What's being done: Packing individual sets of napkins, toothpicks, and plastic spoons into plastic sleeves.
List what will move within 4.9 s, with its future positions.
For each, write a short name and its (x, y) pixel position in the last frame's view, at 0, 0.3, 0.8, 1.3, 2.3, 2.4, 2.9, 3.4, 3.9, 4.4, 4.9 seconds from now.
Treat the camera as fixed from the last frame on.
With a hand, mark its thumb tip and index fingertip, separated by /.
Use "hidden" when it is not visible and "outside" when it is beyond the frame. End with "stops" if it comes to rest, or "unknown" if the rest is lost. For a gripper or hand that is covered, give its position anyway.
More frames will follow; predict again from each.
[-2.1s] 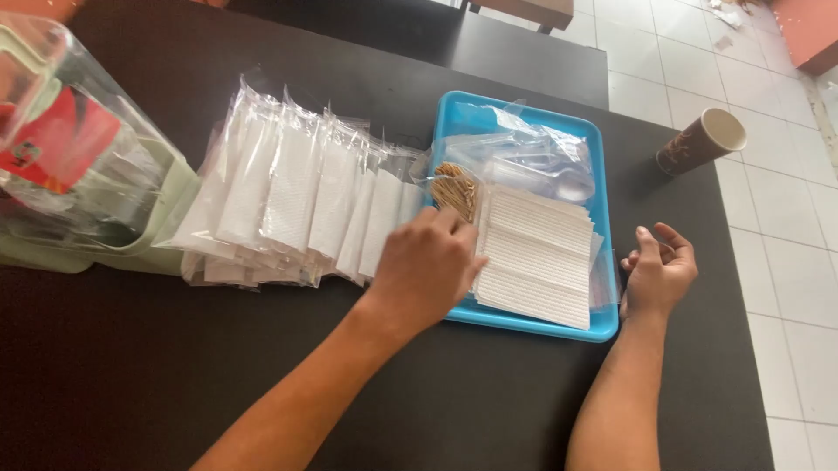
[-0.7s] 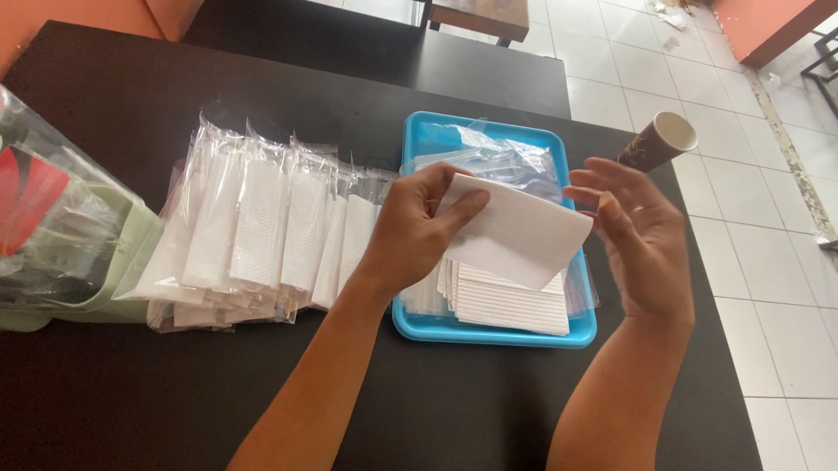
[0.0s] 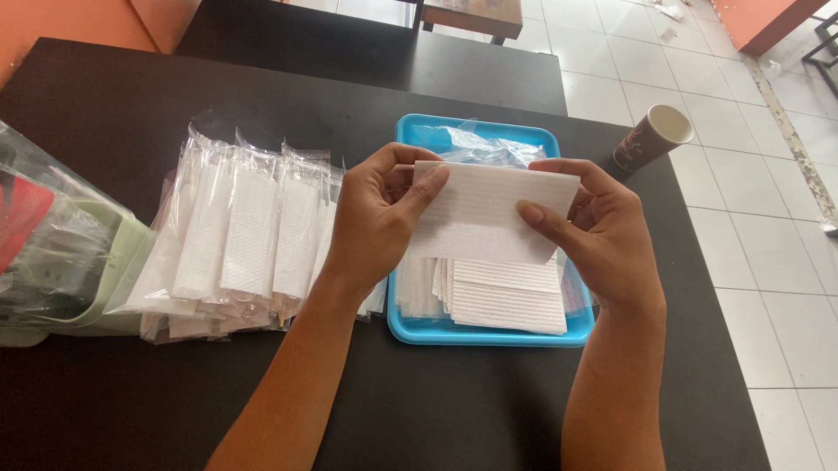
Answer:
white paper napkin: (490, 213) (511, 210) (512, 205) (502, 194) (522, 219) (514, 222) (512, 235) (505, 228) (522, 219) (567, 182) (571, 181)
left hand: (443, 171)/(440, 156) (473, 220)/(431, 132) (475, 216)/(472, 189) (463, 197)/(456, 171) (472, 213)/(465, 203) (471, 214)/(463, 201) (486, 222)/(478, 208) (461, 202)/(457, 197) (457, 209)/(451, 202) (454, 275)/(415, 251) (427, 269)/(412, 250)
right hand: (522, 209)/(535, 170) (546, 201)/(556, 162) (554, 199)/(567, 148) (537, 230)/(571, 151) (543, 242)/(564, 155) (537, 241)/(553, 166) (529, 230)/(531, 200) (548, 222)/(548, 206) (569, 209)/(574, 198) (610, 185)/(619, 176) (616, 185)/(624, 179)

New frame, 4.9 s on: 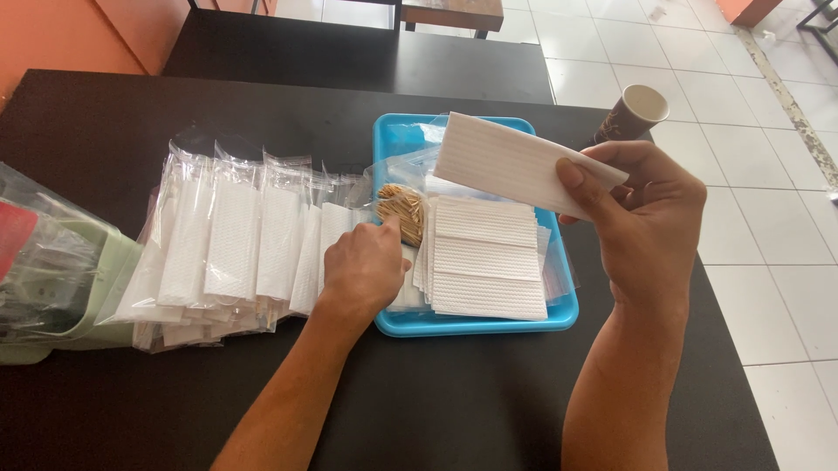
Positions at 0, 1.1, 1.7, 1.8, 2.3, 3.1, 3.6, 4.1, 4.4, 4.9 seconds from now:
white paper napkin: (524, 166) (521, 168) (522, 171) (525, 179) (522, 190) (447, 149) (521, 141) (445, 255) (428, 282) (443, 255)
clear plastic sleeve: hidden hidden hidden (412, 248) (419, 235) (465, 168) (611, 168) (479, 268) (458, 260) (452, 251)
left hand: (407, 264)/(392, 246) (416, 251)/(406, 245) (430, 246)/(414, 232) (425, 237)/(419, 226) (401, 196)/(428, 201) (422, 203)/(431, 182) (474, 267)/(439, 227) (454, 224)/(441, 218) (406, 188)/(411, 184) (433, 207)/(428, 200)
right hand: (563, 167)/(574, 160) (562, 166)/(572, 160) (559, 173)/(586, 139) (560, 171)/(591, 130) (561, 181)/(545, 173) (554, 164)/(499, 151) (584, 139)/(568, 141) (456, 242)/(439, 234) (457, 272)/(445, 259) (470, 296)/(452, 244)

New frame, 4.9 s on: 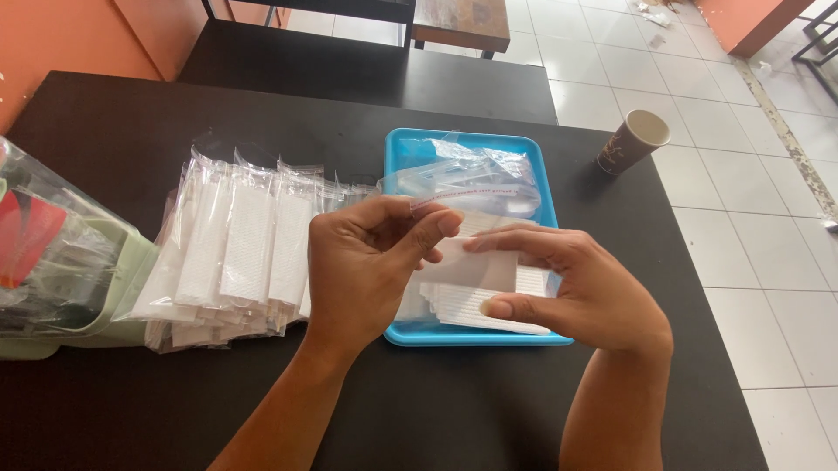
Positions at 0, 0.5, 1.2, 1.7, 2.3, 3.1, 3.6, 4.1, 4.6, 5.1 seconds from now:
white paper napkin: (458, 266) (506, 258) (450, 234) (461, 235) (486, 212) (579, 245) (575, 263) (556, 270) (552, 269) (546, 270)
clear plastic sleeve: (469, 262) (435, 242) (415, 237) (446, 235) (437, 228) (389, 297) (384, 310) (386, 319) (386, 325) (393, 334)
left hand: (454, 218)/(448, 212) (426, 210)/(432, 206) (407, 214)/(398, 219) (445, 211)/(438, 194) (440, 213)/(433, 204) (448, 262)/(453, 251) (448, 288)/(455, 250) (448, 301)/(462, 269) (445, 304)/(464, 267) (449, 315)/(471, 271)
right hand: (485, 306)/(467, 255) (527, 250)/(528, 243) (448, 291)/(447, 222) (485, 236)/(471, 221) (494, 234)/(497, 196) (589, 267)/(631, 204) (582, 280)/(599, 235) (561, 285)/(564, 247) (558, 281)/(560, 249) (553, 285)/(555, 253)

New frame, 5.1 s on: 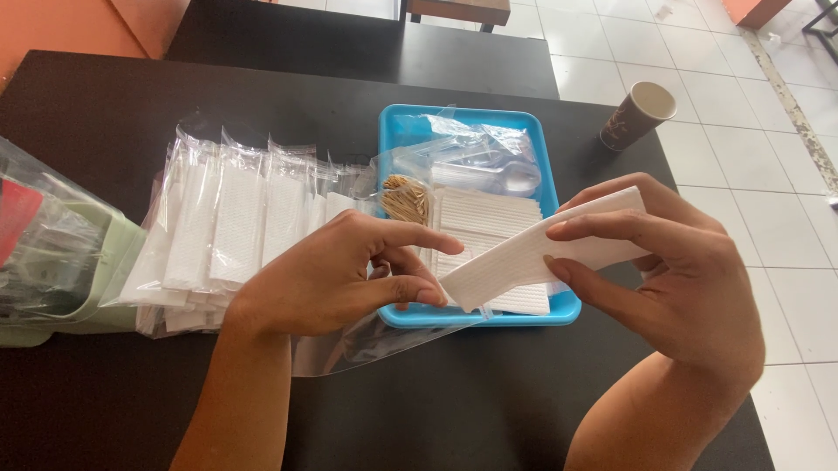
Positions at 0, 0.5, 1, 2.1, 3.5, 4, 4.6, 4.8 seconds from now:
white paper napkin: (545, 250) (509, 249) (498, 238) (450, 252) (441, 270) (435, 219) (381, 193) (349, 187)
clear plastic sleeve: (386, 318) (412, 289) (444, 264) (458, 244) (468, 240) (461, 202) (420, 175) (380, 161)
left hand: (443, 298)/(467, 252) (457, 270)/(467, 238) (468, 249)/(458, 240) (464, 224)/(455, 215) (488, 239)/(457, 163) (473, 249)/(455, 197) (412, 222)/(385, 160) (385, 216)/(346, 134)
right hand: (552, 266)/(555, 232) (521, 261)/(519, 220) (519, 231)/(571, 135) (477, 235)/(495, 199) (472, 246)/(474, 232) (489, 214)/(487, 197) (572, 183)/(572, 143) (529, 162)/(540, 145)

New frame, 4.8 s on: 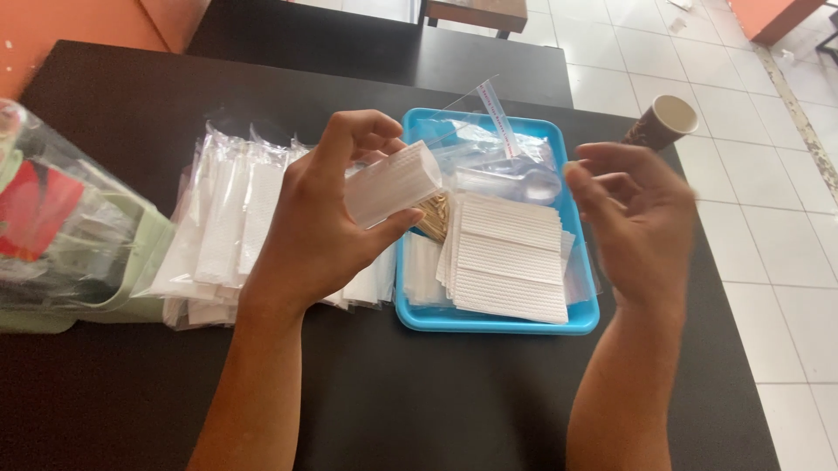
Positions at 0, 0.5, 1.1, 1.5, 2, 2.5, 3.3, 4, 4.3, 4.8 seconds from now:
white paper napkin: (390, 187) (393, 193) (395, 193) (412, 202) (429, 214) (440, 222) (433, 209) (440, 210) (435, 217) (335, 196)
clear plastic sleeve: (422, 164) (424, 172) (433, 172) (446, 185) (462, 199) (472, 207) (443, 159) (429, 154) (435, 160) (346, 140)
wooden toothpick: hidden hidden hidden (567, 171) (509, 185) (500, 200) hidden hidden hidden hidden
left hand: (422, 218)/(392, 135) (417, 223)/(404, 142) (425, 224)/(406, 144) (435, 235)/(431, 153) (449, 253)/(455, 163) (463, 258)/(471, 164) (481, 206)/(402, 100) (438, 182)/(438, 161) (445, 186)/(439, 163) (337, 140)/(330, 146)
right hand: (565, 171)/(576, 155) (415, 188)/(425, 158) (459, 134)/(456, 123) (619, 147)/(616, 147) (547, 171)/(564, 152) (524, 188)/(538, 172) (441, 288)/(458, 208) (459, 239)/(460, 225) (448, 248)/(456, 225) (489, 183)/(492, 165)

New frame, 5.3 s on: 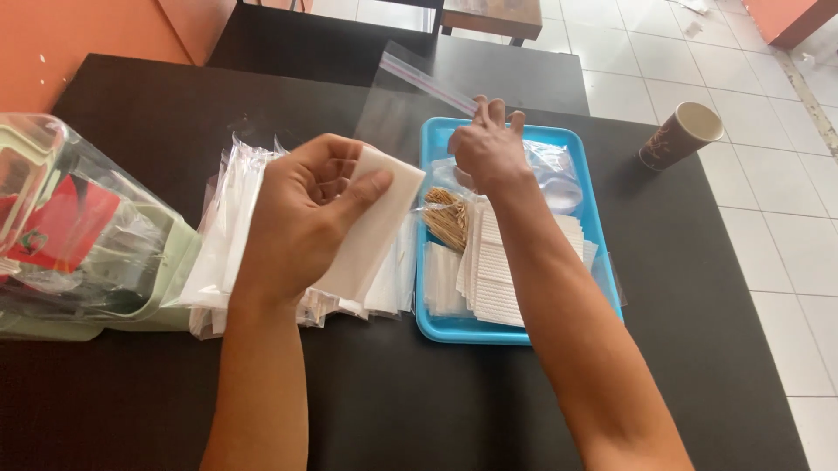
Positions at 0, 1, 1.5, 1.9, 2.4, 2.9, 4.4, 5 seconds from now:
white paper napkin: (367, 222) (386, 233) (419, 249) (438, 261) (447, 264) (463, 271) (459, 210) (456, 208)
clear plastic sleeve: (390, 177) (411, 191) (455, 213) (474, 236) (483, 236) (492, 240) (437, 154) (440, 151)
clear plastic spoon: hidden (553, 45) (708, 151) (688, 150) (607, 170) (533, 195) (425, 149) (425, 129)
left hand: (389, 173)/(380, 171) (415, 185)/(405, 176) (456, 211)/(443, 195) (476, 234)/(467, 218) (479, 237)/(473, 211) (501, 242)/(492, 216) (440, 171)/(412, 157) (455, 180)/(447, 167)
right hand: (470, 164)/(451, 160) (626, 17)/(612, 19) (820, 134)/(807, 140) (757, 126)/(765, 149) (641, 144)/(643, 162) (555, 172)/(610, 133) (465, 263)/(468, 228) (456, 260)/(467, 235)

